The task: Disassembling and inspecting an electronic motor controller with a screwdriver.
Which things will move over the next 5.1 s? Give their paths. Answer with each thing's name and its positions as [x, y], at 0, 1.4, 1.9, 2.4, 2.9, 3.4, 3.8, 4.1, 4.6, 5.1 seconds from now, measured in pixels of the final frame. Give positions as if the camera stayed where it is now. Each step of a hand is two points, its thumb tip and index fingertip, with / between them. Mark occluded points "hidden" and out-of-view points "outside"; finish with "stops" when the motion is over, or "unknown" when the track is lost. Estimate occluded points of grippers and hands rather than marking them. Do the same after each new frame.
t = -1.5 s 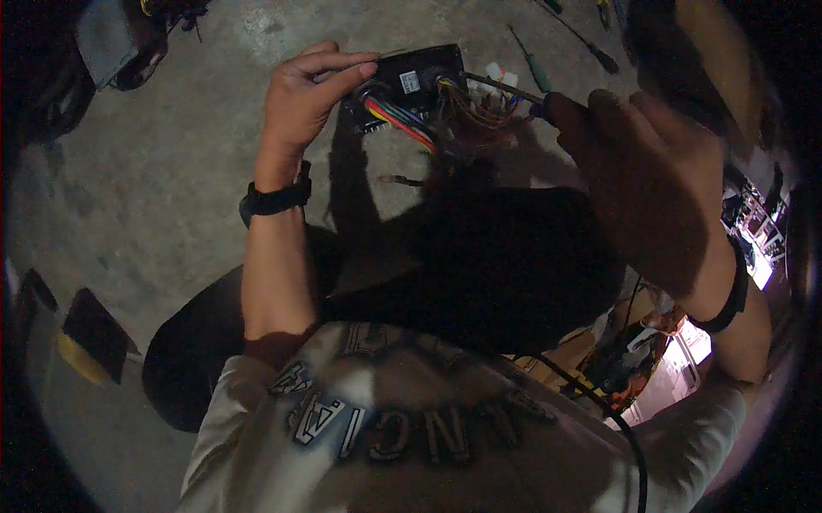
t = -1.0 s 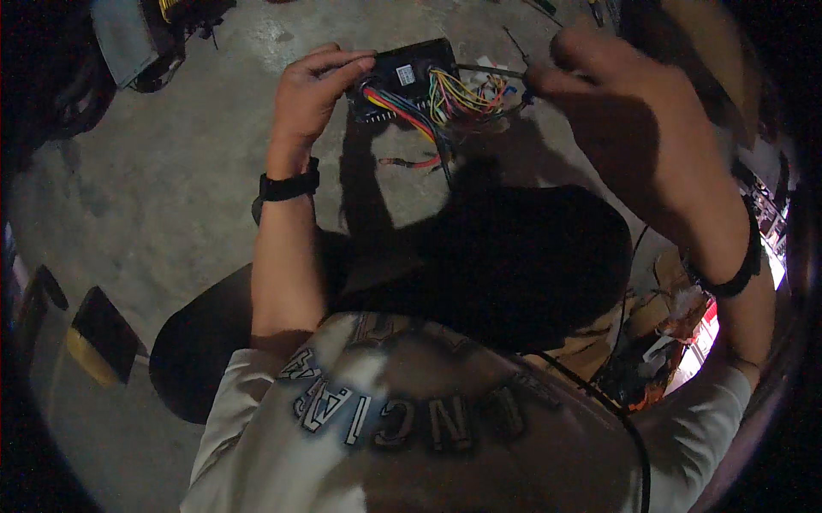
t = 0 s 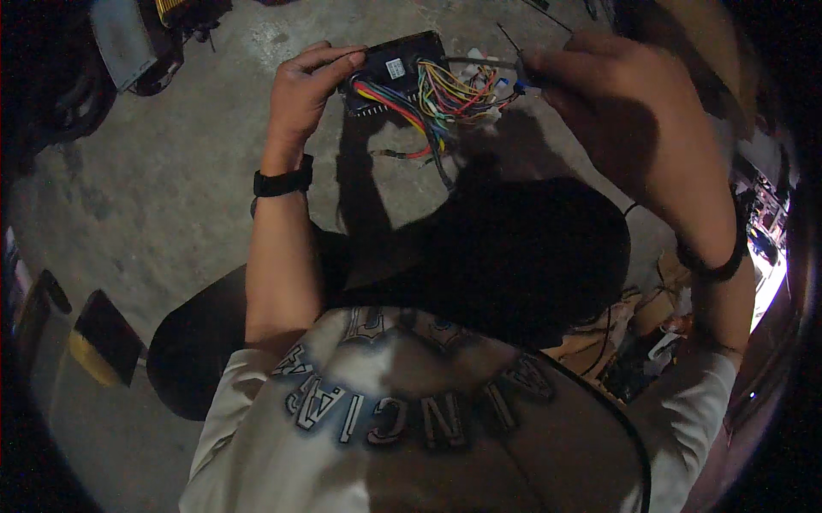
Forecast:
finned metal motor controller with colored wires: [394, 73] [382, 78] [387, 76] [378, 77] [381, 78] [385, 76] [390, 75] [391, 76] [398, 76] [393, 66]
black and red handled screwdriver: [524, 67] [517, 105] [502, 104] [517, 99] [520, 103] [518, 103] [516, 103] [516, 105] [522, 114] [562, 96]
left hand: [356, 59]/[360, 50] [342, 66]/[346, 59] [346, 64]/[352, 56] [340, 63]/[343, 56] [342, 67]/[346, 58] [344, 65]/[350, 55] [351, 62]/[355, 53] [352, 64]/[354, 54] [359, 62]/[361, 52] [346, 52]/[349, 46]
right hand: [559, 88]/[542, 62] [575, 148]/[544, 106] [542, 145]/[534, 122] [558, 140]/[560, 112] [572, 158]/[577, 134] [565, 157]/[562, 122] [556, 147]/[542, 111] [549, 149]/[533, 114] [555, 160]/[546, 126] [587, 137]/[589, 96]

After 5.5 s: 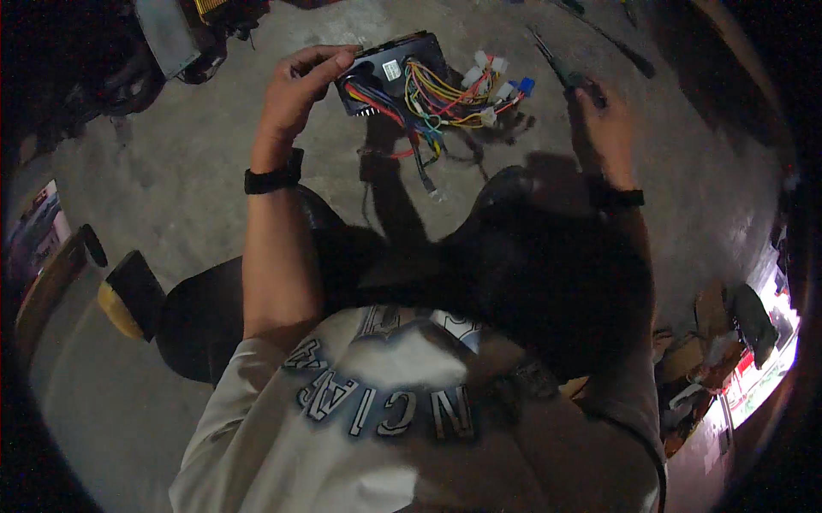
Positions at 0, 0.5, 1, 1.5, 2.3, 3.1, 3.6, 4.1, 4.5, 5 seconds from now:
finned metal motor controller with colored wires: [392, 73] [389, 76] [387, 79] [389, 67] [399, 89] [430, 111] [449, 120] [447, 117] [440, 103] [430, 87]
black and red handled screwdriver: [568, 82] [554, 74] [547, 70] [562, 80] [594, 103] stops
left hand: [347, 58]/[354, 51] [355, 41]/[348, 36] [363, 64]/[367, 53] [362, 54]/[362, 46] [276, 55]/[293, 62] [379, 49]/[397, 58] [411, 75]/[427, 86] [405, 67]/[426, 77] [400, 61]/[419, 69] [389, 56]/[431, 72]
right hand: [578, 88]/[592, 73] [558, 89]/[570, 75] [529, 63]/[526, 53] [473, 44]/[449, 9] [409, 64]/[411, 41] [421, 42]/[409, 60] [449, 65]/[433, 82] [451, 60]/[436, 77] [452, 39]/[439, 56] [466, 17]/[444, 30]

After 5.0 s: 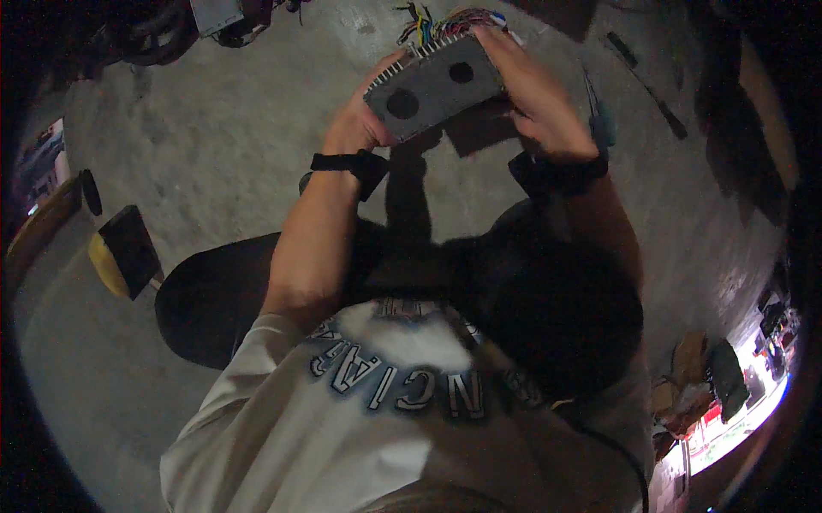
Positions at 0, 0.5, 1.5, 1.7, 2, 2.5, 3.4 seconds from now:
finned metal motor controller with colored wires: [434, 85] [425, 58] [439, 38] [434, 31] [433, 26] [413, 19] [416, 16]
left hand: [402, 50]/[438, 71] [387, 61]/[401, 81] [334, 42]/[376, 33] [397, 49]/[373, 7] [435, 55]/[380, 10] [422, 44]/outside [414, 43]/[343, 4]
right hand: [478, 25]/[457, 34] [472, 8]/[457, 22] [487, 11]/[471, 23] [487, 11]/[469, 26] [508, 15]/[486, 25] [602, 120]/[622, 114] [594, 118]/[608, 113]

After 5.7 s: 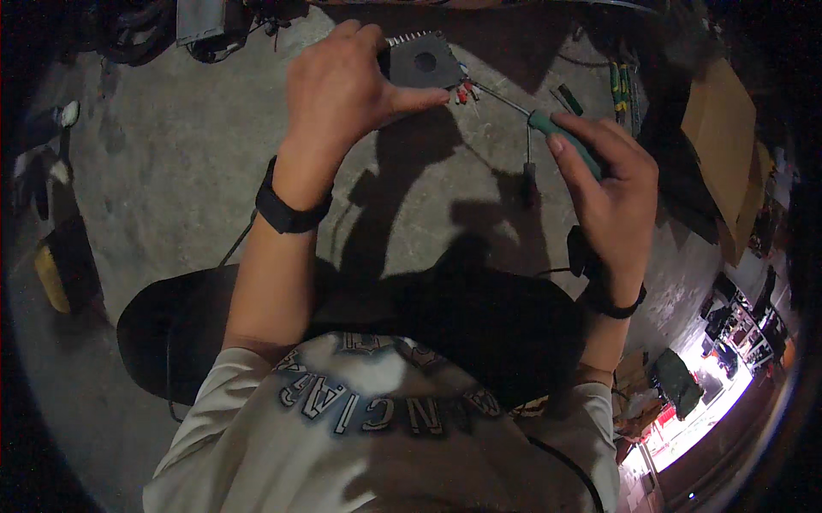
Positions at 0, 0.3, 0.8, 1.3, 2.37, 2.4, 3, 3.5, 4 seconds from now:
green handled screwdriver: [536, 119] [533, 119] [527, 120] [520, 116] [521, 106] stops
left hand: [436, 99]/[371, 56] [432, 99]/[373, 48] [435, 101]/[376, 53] [441, 99]/[376, 57] [440, 86]/[377, 43] stops
right hand: [556, 143]/[562, 123] [554, 143]/[559, 122] [547, 142]/[555, 123] [548, 155]/[539, 126] [545, 147]/[535, 110] [544, 147]/[534, 109] [548, 143]/[538, 105] [546, 140]/[539, 104] [542, 132]/[540, 99]

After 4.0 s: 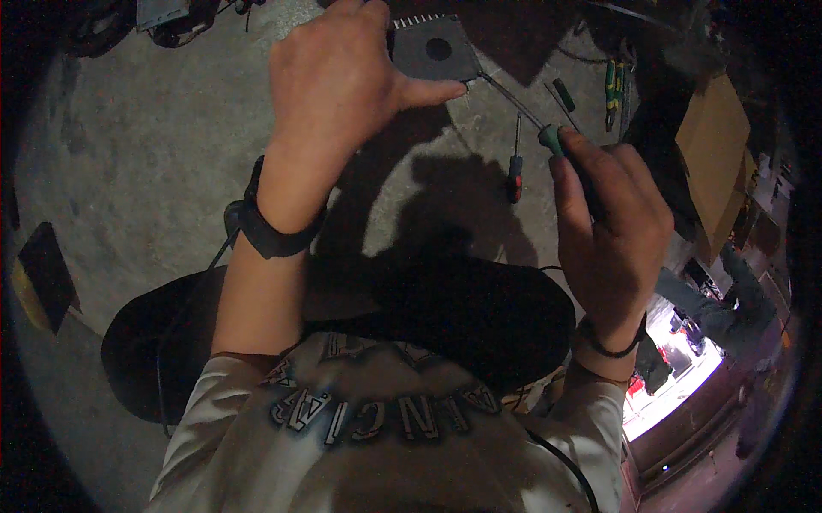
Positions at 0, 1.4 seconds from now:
finned metal motor controller with colored wires: [417, 54] [398, 52]
green handled screwdriver: [548, 135] [499, 102]
left hand: [447, 91]/[375, 31] [419, 83]/[368, 39]
right hand: [563, 168]/[569, 137] [522, 130]/[508, 97]

